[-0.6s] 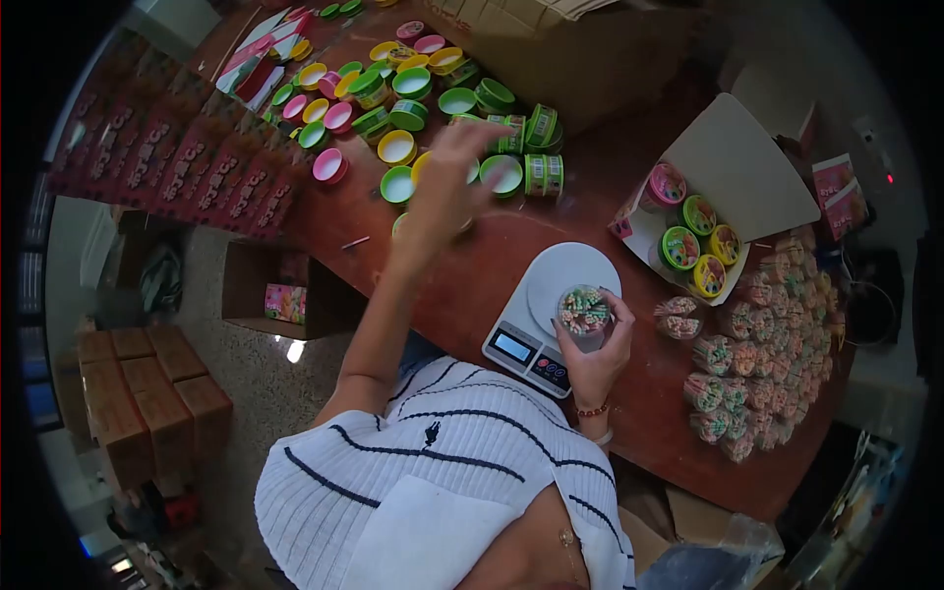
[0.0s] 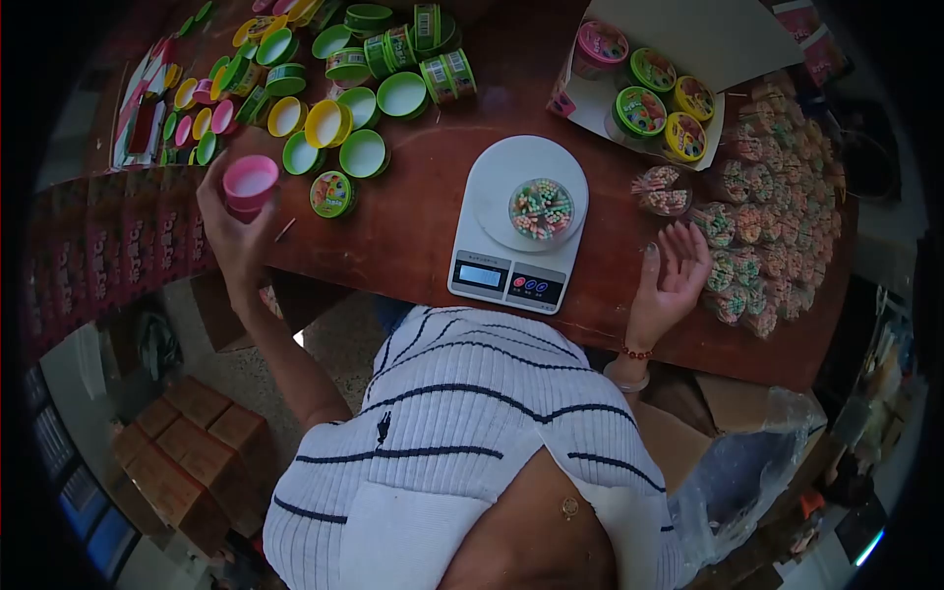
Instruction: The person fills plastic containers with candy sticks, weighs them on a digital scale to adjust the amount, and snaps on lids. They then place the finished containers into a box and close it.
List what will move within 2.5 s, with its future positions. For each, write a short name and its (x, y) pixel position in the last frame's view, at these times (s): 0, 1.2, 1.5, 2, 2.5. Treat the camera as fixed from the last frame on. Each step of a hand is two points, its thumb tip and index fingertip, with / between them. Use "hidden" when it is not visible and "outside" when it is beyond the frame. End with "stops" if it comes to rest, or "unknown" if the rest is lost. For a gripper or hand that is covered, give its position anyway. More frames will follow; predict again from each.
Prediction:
pink plastic lid: (249, 183) (377, 261) stops
bunch of pink candy sticks: (661, 190) (683, 256) (679, 256) (677, 259) (676, 265)
left hand: (270, 189)/(231, 161) (654, 266)/(707, 240) (654, 263)/(687, 223) (662, 271)/(690, 242) (664, 268)/(676, 252)
right hand: (648, 243)/(689, 225) (710, 242)/(674, 199) (711, 250)/(707, 214) (705, 252)/(714, 216) (708, 263)/(706, 227)

